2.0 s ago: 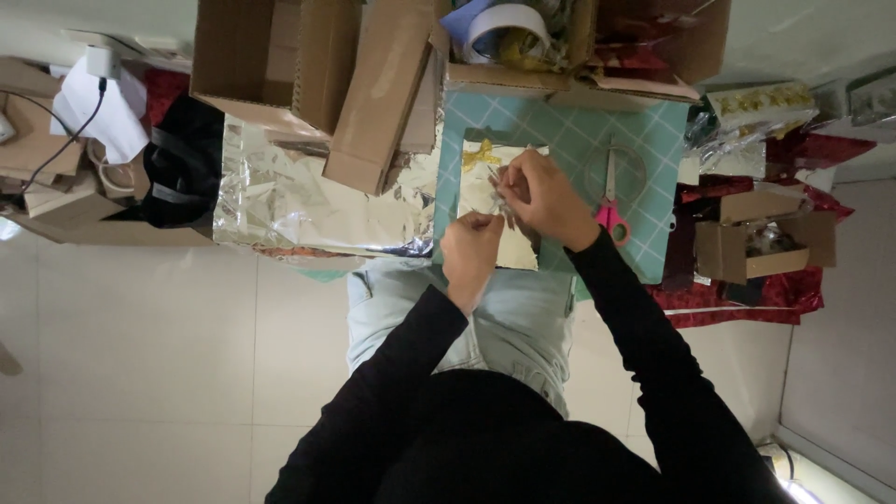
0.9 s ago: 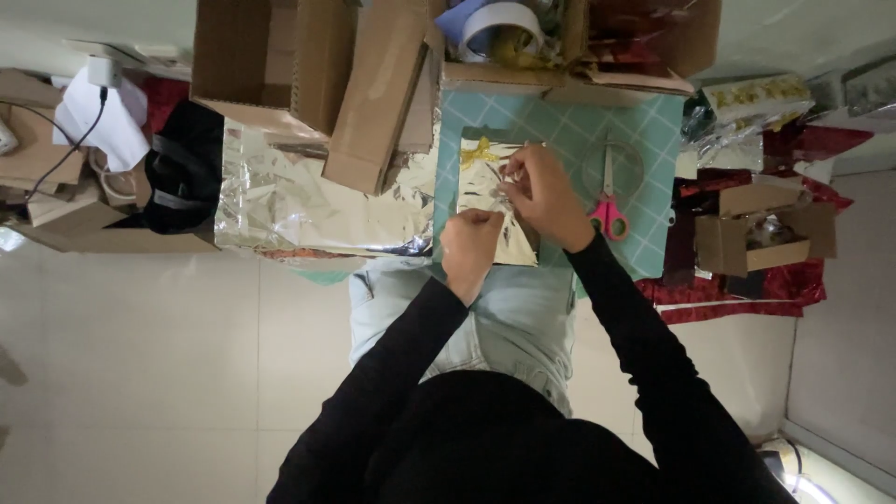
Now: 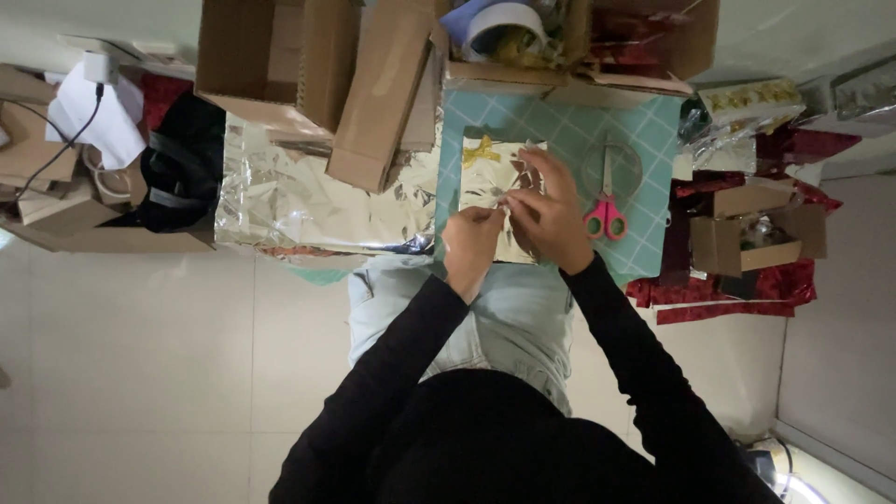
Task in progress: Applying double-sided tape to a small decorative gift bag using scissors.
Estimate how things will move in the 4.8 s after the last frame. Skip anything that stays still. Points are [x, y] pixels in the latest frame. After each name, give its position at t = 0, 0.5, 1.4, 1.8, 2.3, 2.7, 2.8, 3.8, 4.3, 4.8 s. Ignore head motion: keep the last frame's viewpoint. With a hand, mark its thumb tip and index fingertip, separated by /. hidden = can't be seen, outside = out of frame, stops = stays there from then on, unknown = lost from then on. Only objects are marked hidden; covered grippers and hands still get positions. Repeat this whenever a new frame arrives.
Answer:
left hand: [499, 211]/[496, 214] [496, 221]/[501, 230] [491, 234]/[500, 218] [497, 233]/[505, 221] [495, 235]/[504, 226] [496, 238]/[505, 222] [496, 237]/[504, 222] [502, 237]/[506, 222] [504, 239]/[504, 218] [499, 231]/[507, 221]
right hand: [508, 195]/[507, 194] [506, 197]/[507, 198] [520, 206]/[519, 207] [523, 207]/[521, 208] [516, 203]/[515, 204] [514, 206]/[514, 205] [515, 203]/[515, 203] stops

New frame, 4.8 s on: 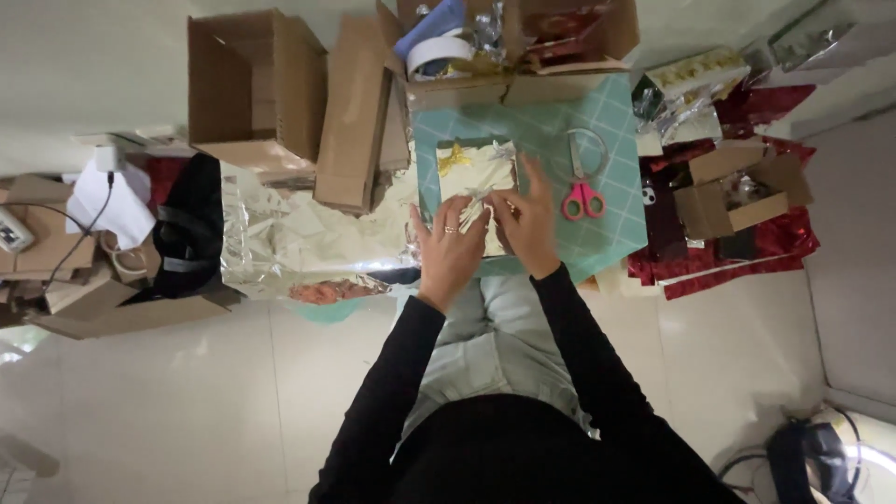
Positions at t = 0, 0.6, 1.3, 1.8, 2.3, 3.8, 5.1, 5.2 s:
right hand: [496, 193]/[493, 193] [493, 195]/[489, 196] [489, 197]/[490, 199] [486, 180]/[488, 182] [479, 179]/[485, 179] [478, 180]/[485, 182] [491, 184]/[513, 131] [482, 188]/[506, 134]

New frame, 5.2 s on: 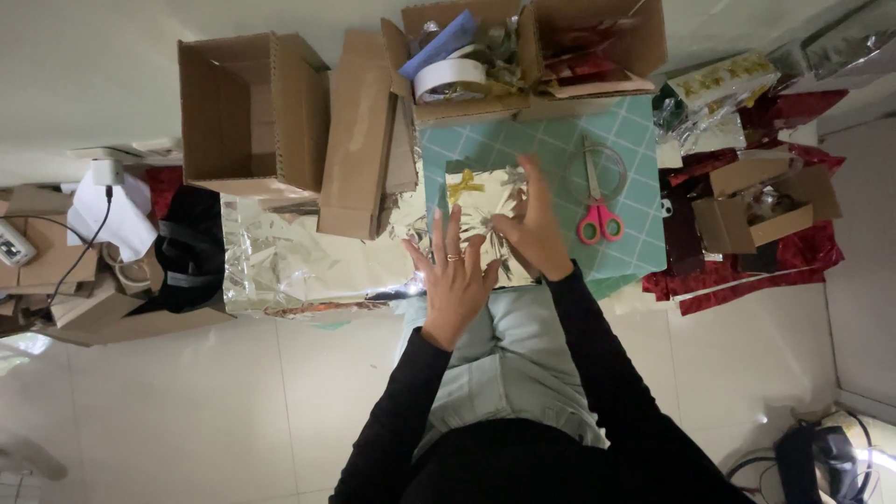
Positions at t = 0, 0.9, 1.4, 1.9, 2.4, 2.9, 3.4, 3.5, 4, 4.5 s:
right hand: [494, 215]/[519, 158] [489, 211]/[522, 148] [495, 213]/[522, 156] [530, 205]/[527, 199] [507, 242]/[502, 236] [507, 229]/[512, 224] [499, 231]/[526, 193] [500, 236]/[525, 190] [501, 239]/[521, 184] [503, 227]/[525, 184]

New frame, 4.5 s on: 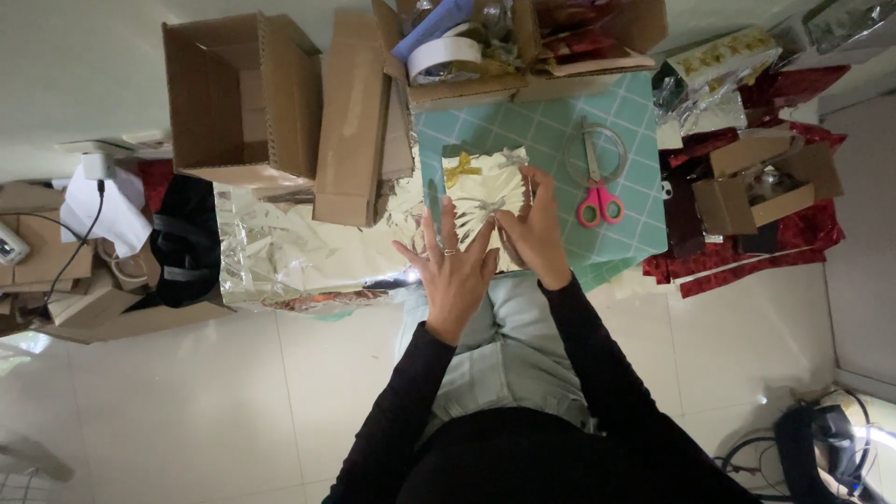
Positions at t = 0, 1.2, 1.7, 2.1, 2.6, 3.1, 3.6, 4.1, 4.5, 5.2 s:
small silver ribbon bow: hidden hidden hidden hidden hidden [429, 240] [477, 254] [474, 258] [476, 258] [470, 252]
left hand: [493, 244]/[491, 221] [496, 243]/[495, 218] [495, 245]/[494, 220] [494, 244]/[487, 223] [448, 276]/[432, 259] [443, 244]/[444, 237] [474, 257]/[473, 249] [468, 262]/[468, 257] [466, 265]/[462, 263] [470, 261]/[466, 247]
right hand: [501, 212]/[523, 167] [495, 194]/[495, 198] [494, 188]/[494, 191] [503, 182]/[499, 186] [492, 189]/[519, 144] [594, 202]/[614, 185] [594, 233]/[595, 212] [572, 240]/[563, 223] [487, 261]/[480, 249] [473, 246]/[479, 242]

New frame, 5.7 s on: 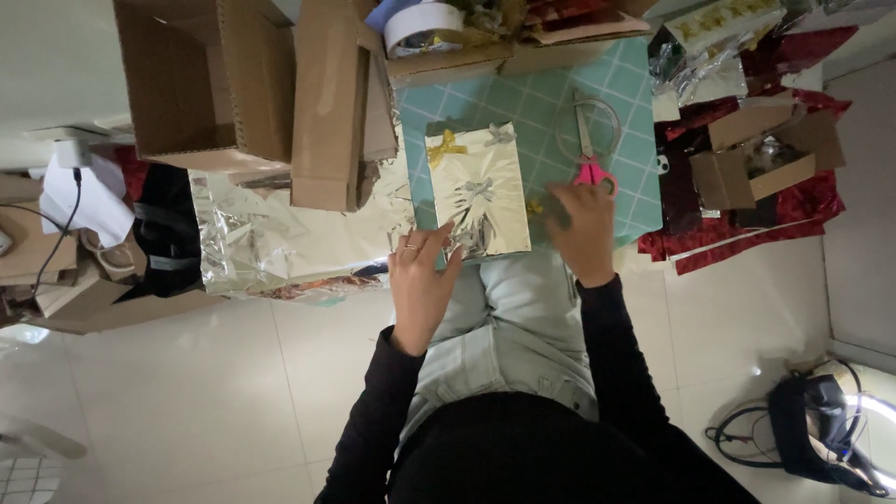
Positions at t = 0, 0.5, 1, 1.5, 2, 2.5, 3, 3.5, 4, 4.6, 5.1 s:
clear tape roll: [588, 129] [588, 129] [588, 129] [588, 129] [588, 129] [586, 130] [587, 155] [512, 285] [477, 286] [490, 285] [493, 299]
small gold ribbon bow: [535, 209] [524, 214] [514, 219] stops
left hand: [458, 250]/[452, 228] [448, 249]/[444, 225] [441, 255]/[438, 236] [443, 260]/[443, 240] [442, 260]/[442, 240] [441, 260]/[441, 239] [430, 259]/[432, 240] [476, 282]/[492, 257] [447, 286]/[448, 261] [458, 287]/[461, 277] [465, 287]/[467, 288]
right hand: [550, 215]/[548, 187] [563, 210]/[557, 203] [535, 227]/[525, 215] [521, 224]/[507, 220] [509, 229]/[503, 218] [583, 179]/[583, 164] [593, 174]/[596, 166] [546, 272]/[525, 258] [509, 292]/[510, 256] [523, 279]/[515, 253] [516, 284]/[504, 265]

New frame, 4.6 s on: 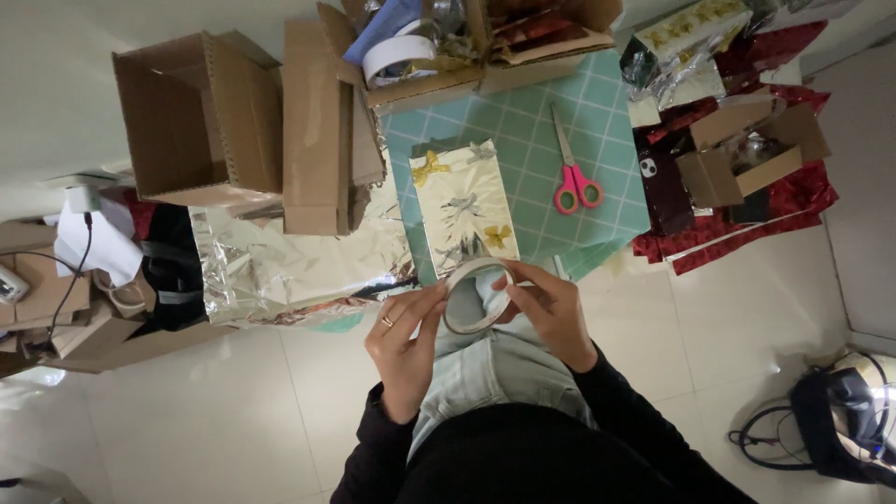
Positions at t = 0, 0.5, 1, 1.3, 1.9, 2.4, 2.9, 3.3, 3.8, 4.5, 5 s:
clear tape roll: [477, 295] [481, 310] [482, 326] [483, 302] [496, 371] [492, 396] [499, 400] [500, 383] [505, 386] [494, 384] [493, 379]
left hand: [446, 300]/[447, 290] [452, 300]/[454, 300] [456, 316]/[460, 316] [474, 329]/[458, 293] [490, 347]/[475, 283] [489, 349]/[483, 293] [496, 354]/[489, 303] [487, 340]/[488, 316] [489, 339]/[499, 338] [478, 338]/[492, 334] [480, 336]/[494, 331]
right hand: [512, 289]/[503, 264] [505, 294]/[493, 276] [501, 298]/[483, 285] [511, 289]/[498, 270] [504, 351]/[484, 339] [513, 354]/[493, 349] [503, 354]/[505, 355] [502, 334]/[502, 335] [511, 332]/[511, 334] [506, 328]/[498, 320] [496, 324]/[505, 332]

